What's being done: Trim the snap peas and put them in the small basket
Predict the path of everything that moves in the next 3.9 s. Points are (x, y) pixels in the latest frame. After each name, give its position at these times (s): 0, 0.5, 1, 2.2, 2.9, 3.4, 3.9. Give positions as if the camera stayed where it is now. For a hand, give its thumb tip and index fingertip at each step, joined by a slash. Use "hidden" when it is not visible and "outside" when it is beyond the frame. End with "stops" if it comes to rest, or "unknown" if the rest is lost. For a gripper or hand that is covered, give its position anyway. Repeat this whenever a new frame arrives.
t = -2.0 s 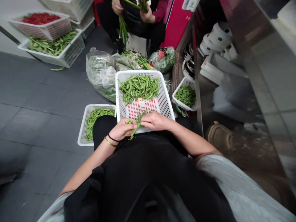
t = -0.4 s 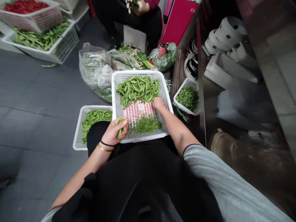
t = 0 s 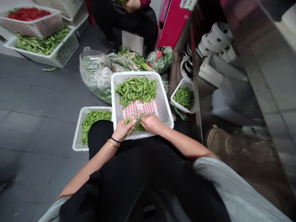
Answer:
handful of snap peas: (127, 121) (122, 131) (132, 116) (138, 122) (121, 118) (130, 123) (129, 127)
green snap pea pod: hidden hidden hidden hidden hidden (138, 125) (134, 130)
left hand: (137, 120)/(134, 122) (133, 125)/(133, 125) (141, 114)/(138, 117) (144, 124)/(142, 124) (130, 114)/(129, 117) (140, 119)/(138, 121) (139, 126)/(140, 126)
right hand: (141, 122)/(143, 121) (149, 100)/(152, 101) (143, 120)/(144, 120) (142, 122)/(145, 126) (147, 101)/(148, 101) (140, 131)/(144, 133) (153, 111)/(151, 110)

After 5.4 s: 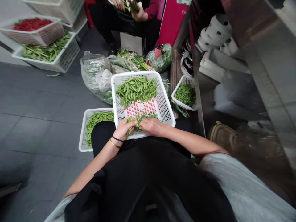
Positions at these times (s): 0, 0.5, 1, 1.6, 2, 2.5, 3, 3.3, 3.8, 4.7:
handful of snap peas: (129, 125) (128, 129) (126, 124) (122, 124) (129, 125) (128, 136) (131, 130) (126, 122) (85, 118) hidden
green snap pea pod: hidden hidden hidden hidden hidden hidden hidden hidden (143, 100) (138, 129)
left hand: (139, 122)/(135, 123) (136, 130)/(137, 128) (136, 125)/(132, 123) (129, 119)/(129, 118) (137, 120)/(135, 121) (136, 135)/(135, 131) (140, 128)/(137, 126) (132, 116)/(129, 117) (91, 117)/(83, 117) (140, 127)/(143, 123)
right hand: (140, 127)/(142, 128) (150, 115)/(151, 112) (141, 122)/(140, 129) (148, 101)/(151, 99) (142, 123)/(146, 127) (156, 111)/(156, 116) (138, 123)/(140, 123) (138, 119)/(140, 119) (144, 98)/(145, 100) (141, 136)/(143, 136)

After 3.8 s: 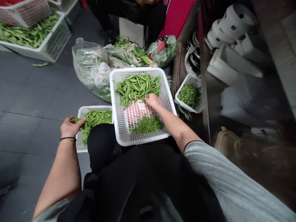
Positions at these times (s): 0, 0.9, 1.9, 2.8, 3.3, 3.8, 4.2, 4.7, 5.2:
handful of snap peas: hidden hidden hidden hidden hidden (132, 130) (133, 141) (111, 133) (138, 145)
green snap pea pod: (145, 100) (142, 138) (142, 138) (133, 138) hidden hidden hidden hidden hidden
green snap pea pod: hidden hidden hidden hidden (143, 103) (141, 135) (139, 152) (126, 131) (148, 146)
left hand: (86, 119)/(76, 119) (145, 137)/(148, 130) (144, 133)/(145, 127) (131, 130)/(134, 130) (130, 124)/(132, 123) (143, 130)/(143, 130) (145, 145)/(145, 145) (125, 127)/(121, 129) (147, 149)/(145, 149)
right hand: (146, 98)/(147, 100) (146, 148)/(148, 147) (143, 144)/(145, 146) (151, 135)/(151, 139) (144, 107)/(148, 106) (146, 144)/(150, 144) (149, 137)/(150, 139) (166, 124)/(166, 125) (144, 137)/(148, 140)

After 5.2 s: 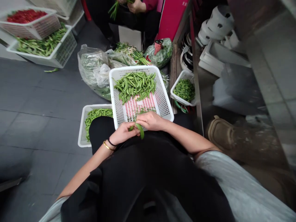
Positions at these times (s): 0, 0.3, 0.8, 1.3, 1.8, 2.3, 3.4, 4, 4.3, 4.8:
handful of snap peas: (131, 128) (114, 115) (122, 114) (130, 120) (128, 125) (107, 116) (123, 121) (114, 119) (118, 119) (115, 118)
green snap pea pod: (140, 129) (125, 117) hidden hidden hidden hidden hidden hidden hidden hidden
green snap pea pod: hidden hidden (141, 97) (137, 125) (133, 131) hidden hidden hidden hidden hidden
green snap pea pod: hidden hidden hidden hidden hidden hidden (130, 128) (127, 120) (132, 122) hidden
left hand: (140, 131)/(138, 132) (123, 113)/(122, 116) (130, 116)/(132, 114) (138, 120)/(136, 124) (138, 127)/(139, 129) (109, 111)/(112, 114) (132, 121)/(131, 120) (126, 117)/(120, 119) (129, 119)/(126, 118) (120, 110)/(118, 114)
right hand: (137, 121)/(141, 124) (144, 114)/(146, 117) (143, 95)/(143, 95) (138, 128)/(139, 130) (142, 126)/(143, 125) (148, 120)/(148, 119) (138, 120)/(137, 119) (151, 111)/(152, 115) (137, 123)/(139, 123) (142, 118)/(142, 120)

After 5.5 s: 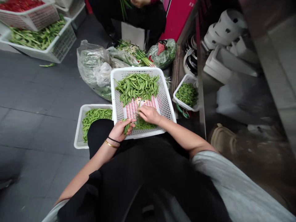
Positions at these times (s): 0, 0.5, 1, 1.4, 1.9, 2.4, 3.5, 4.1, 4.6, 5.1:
handful of snap peas: (127, 128) (131, 136) (133, 136) (123, 127) (126, 126) (121, 124) (130, 136) (120, 125) (125, 125) (128, 125)
green snap pea pod: (139, 107) (137, 141) (139, 132) (135, 126) (135, 130) hidden hidden hidden hidden hidden
left hand: (133, 119)/(133, 122) (141, 134)/(140, 132) (140, 129)/(136, 130) (132, 123)/(127, 123) (135, 125)/(133, 125) (127, 119)/(125, 123) (139, 136)/(138, 131) (123, 117)/(123, 119) (133, 123)/(131, 122) (138, 121)/(135, 121)
right hand: (139, 113)/(137, 112) (143, 129)/(143, 129) (138, 125)/(141, 125) (146, 129)/(145, 121) (143, 123)/(143, 125) (150, 101)/(151, 100) (155, 124)/(155, 116) (144, 123)/(145, 126) (146, 95)/(146, 97) (141, 125)/(144, 125)

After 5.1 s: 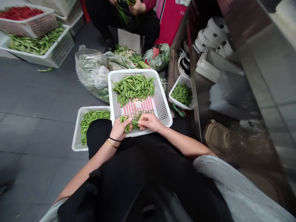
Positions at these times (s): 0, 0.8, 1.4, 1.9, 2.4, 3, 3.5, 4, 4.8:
handful of snap peas: (125, 123) (132, 134) (117, 124) (122, 125) (121, 129) (125, 129) (128, 132) (118, 123) (111, 118)
green snap pea pod: hidden hidden hidden hidden hidden (133, 131) (136, 130) (131, 123) hidden
left hand: (134, 119)/(132, 119) (141, 137)/(139, 134) (120, 120)/(121, 117) (131, 121)/(128, 122) (129, 125)/(125, 126) (133, 125)/(131, 123) (135, 127)/(131, 125) (127, 122)/(121, 119) (110, 110)/(112, 112)
right hand: (137, 122)/(140, 123) (138, 132)/(141, 133) (146, 101)/(149, 103) (147, 107)/(148, 108) (145, 96)/(148, 97) (136, 138)/(138, 138) (133, 122)/(135, 123) (136, 124)/(137, 122) (144, 106)/(149, 108)

